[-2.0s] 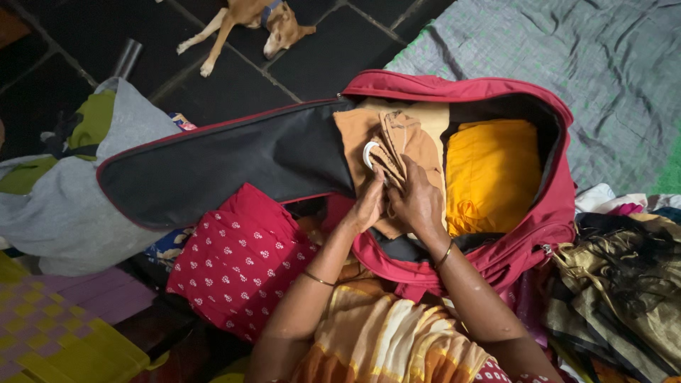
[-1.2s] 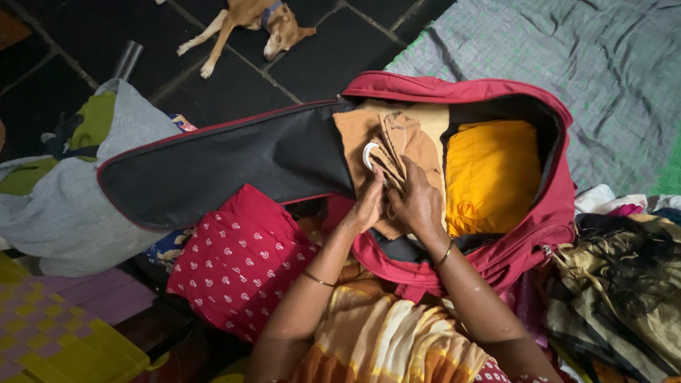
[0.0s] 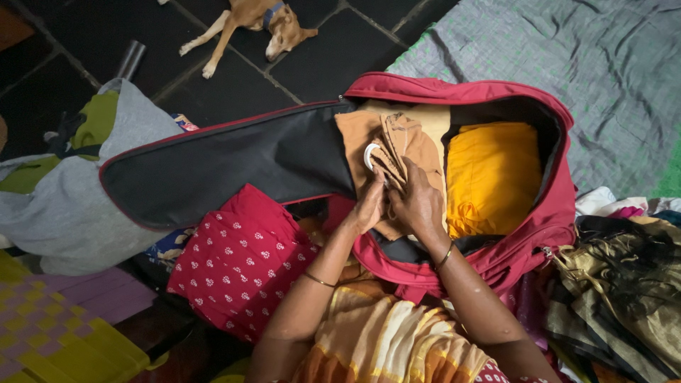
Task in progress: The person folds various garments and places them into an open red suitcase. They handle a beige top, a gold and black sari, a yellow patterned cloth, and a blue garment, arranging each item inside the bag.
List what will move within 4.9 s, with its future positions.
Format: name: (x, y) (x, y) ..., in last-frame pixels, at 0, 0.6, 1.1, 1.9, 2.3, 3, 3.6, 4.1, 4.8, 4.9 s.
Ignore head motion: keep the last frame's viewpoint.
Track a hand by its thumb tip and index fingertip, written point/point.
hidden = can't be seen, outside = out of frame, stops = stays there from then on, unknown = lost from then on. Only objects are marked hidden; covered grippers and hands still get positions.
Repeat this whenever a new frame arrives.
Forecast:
left hand: (377, 169)/(398, 170) (376, 169)/(398, 170) (376, 169)/(399, 174) (376, 169)/(399, 170) (376, 169)/(399, 171) (376, 169)/(398, 171) (386, 172)/(394, 182) (406, 186)/(403, 177) (392, 183)/(392, 180) (390, 179)/(391, 177)
right hand: (392, 190)/(404, 155) (391, 190)/(403, 155) (391, 191)/(404, 156) (391, 190)/(403, 156) (391, 191)/(404, 155) (392, 190)/(403, 156) (391, 182)/(406, 168) (401, 171)/(397, 164) (414, 179)/(414, 168) (420, 175)/(417, 166)

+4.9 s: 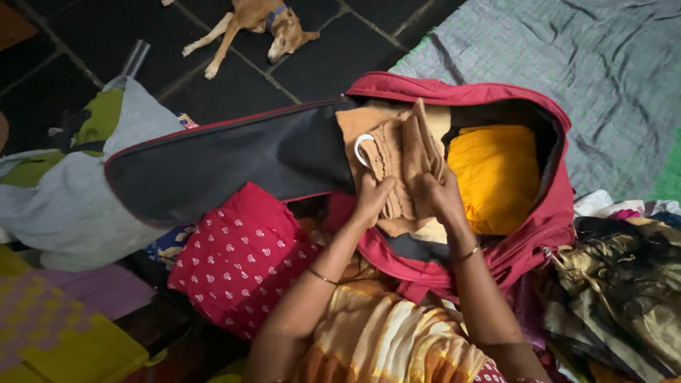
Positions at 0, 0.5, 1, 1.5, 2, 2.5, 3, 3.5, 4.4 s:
tan drawstring trousers: (398, 163) (429, 158) (410, 161) (351, 168) (369, 171) (382, 170) (444, 177) (407, 157) (452, 165)
left hand: (392, 179)/(393, 176) (389, 163)/(395, 164) (259, 149)/(270, 121) (283, 157)/(292, 132) (320, 151)/(332, 133) (333, 149)/(346, 130) (409, 160)/(407, 148) (403, 171)/(405, 176) (432, 164)/(457, 170)
right hand: (422, 175)/(419, 166) (485, 163)/(489, 148) (570, 154)/(570, 130) (388, 183)/(388, 175) (435, 178)/(438, 172) (447, 162)/(428, 168) (461, 143)/(471, 114) (402, 211)/(395, 192) (440, 194)/(472, 144)

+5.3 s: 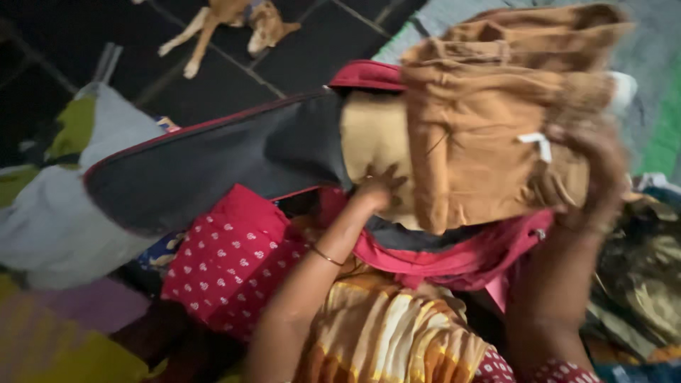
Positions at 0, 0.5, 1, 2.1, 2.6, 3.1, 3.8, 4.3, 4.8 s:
tan drawstring trousers: (500, 122) (474, 149) (464, 163) (457, 174) stops
gold and black sari: (642, 271) (642, 271) (642, 271) (642, 271) (642, 271) (598, 270) (575, 206) (385, 167) (375, 156)
left hand: (398, 203)/(404, 179) (394, 204)/(404, 181) (390, 198)/(408, 180) (457, 229)/(463, 199) (457, 239)/(462, 209) (456, 239)/(457, 208) (461, 214)/(463, 177) (364, 162)/(383, 162) (334, 146)/(358, 141)
right hand: (552, 131)/(552, 112) (475, 143)/(480, 141) (504, 122)/(523, 116) (583, 172)/(599, 167) (621, 226)/(652, 230) (634, 256)/(659, 258) (620, 200)/(634, 187) (433, 100)/(443, 84) (388, 118)/(416, 85)

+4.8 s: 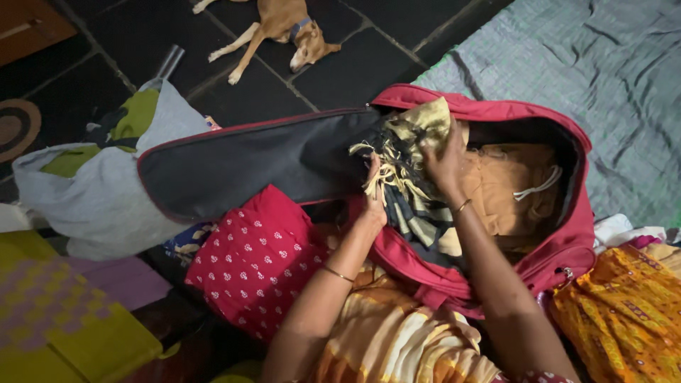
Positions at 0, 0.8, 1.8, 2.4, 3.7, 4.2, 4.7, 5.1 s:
gold and black sari: (413, 176) (416, 170) (456, 166) (479, 166) (435, 197) (473, 191) (479, 195) (412, 187)
left hand: (368, 162)/(391, 160) (384, 176)/(393, 175) (442, 225)/(426, 166) (424, 223)/(429, 192) (447, 184)/(447, 173) (409, 193)/(428, 164) (348, 161)/(361, 127) (409, 220)/(421, 170)
right hand: (424, 142)/(455, 113) (385, 179)/(409, 140) (461, 167)/(463, 150) (486, 162)/(485, 146) (448, 199)/(447, 173) (555, 171)/(555, 167) (590, 202)/(588, 203) (454, 213)/(447, 185)

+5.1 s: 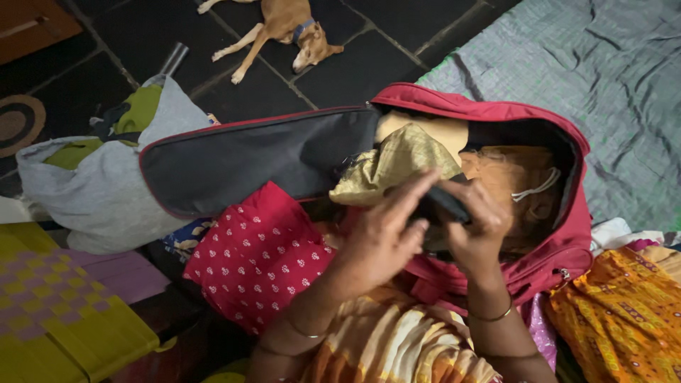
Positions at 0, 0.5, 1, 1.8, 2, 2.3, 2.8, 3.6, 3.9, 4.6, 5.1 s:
gold and black sari: (413, 179) (413, 186) (387, 191) (439, 219) (437, 145) (401, 142) (360, 194) (400, 201) (402, 200) (406, 220) (395, 215)
left hand: (409, 215)/(422, 165) (391, 212)/(418, 189) (361, 208)/(347, 192) (289, 171)/(282, 165) (299, 125)/(298, 116) (293, 190)/(286, 187) (279, 247)/(287, 248) (447, 276)/(458, 236) (416, 239)/(416, 221) (373, 162)/(373, 146) (433, 247)/(437, 229)
right hand: (455, 210)/(448, 182) (453, 227)/(447, 196) (471, 196)/(467, 177) (587, 221)/(582, 203) (603, 135)/(600, 114) (576, 180)/(574, 172) (426, 220)/(422, 189) (375, 300)/(370, 284) (375, 295)/(370, 280) (407, 326)/(395, 304) (390, 351)/(388, 314)

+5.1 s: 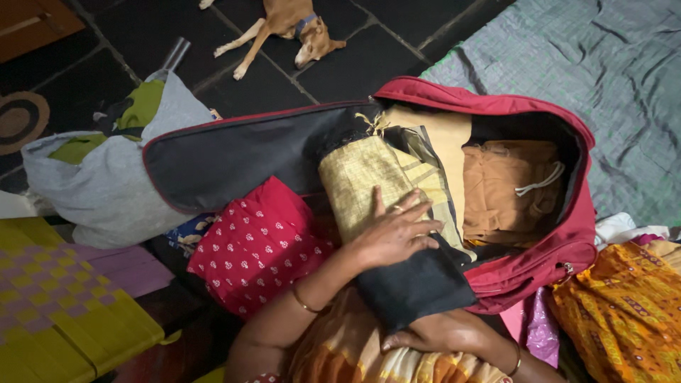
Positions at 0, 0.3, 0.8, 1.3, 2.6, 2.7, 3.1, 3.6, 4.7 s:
gold and black sari: (394, 213) (394, 218) (391, 217) (389, 217) (382, 217) (383, 215) (373, 211) (379, 204) (381, 204)
left hand: (433, 245)/(437, 226) (438, 226)/(434, 223) (437, 227)/(437, 215) (441, 239)/(432, 229) (334, 220)/(330, 210) (337, 218)/(330, 206) (340, 201)/(325, 175) (354, 181)/(339, 151) (349, 191)/(368, 164)
right hand: (389, 348)/(387, 312) (395, 342)/(388, 300) (401, 221)/(397, 201) (466, 147)/(465, 141) (393, 218)/(391, 198) (394, 220)/(391, 195) (396, 234)/(392, 201) (405, 207)/(392, 199) (399, 196)/(371, 176)

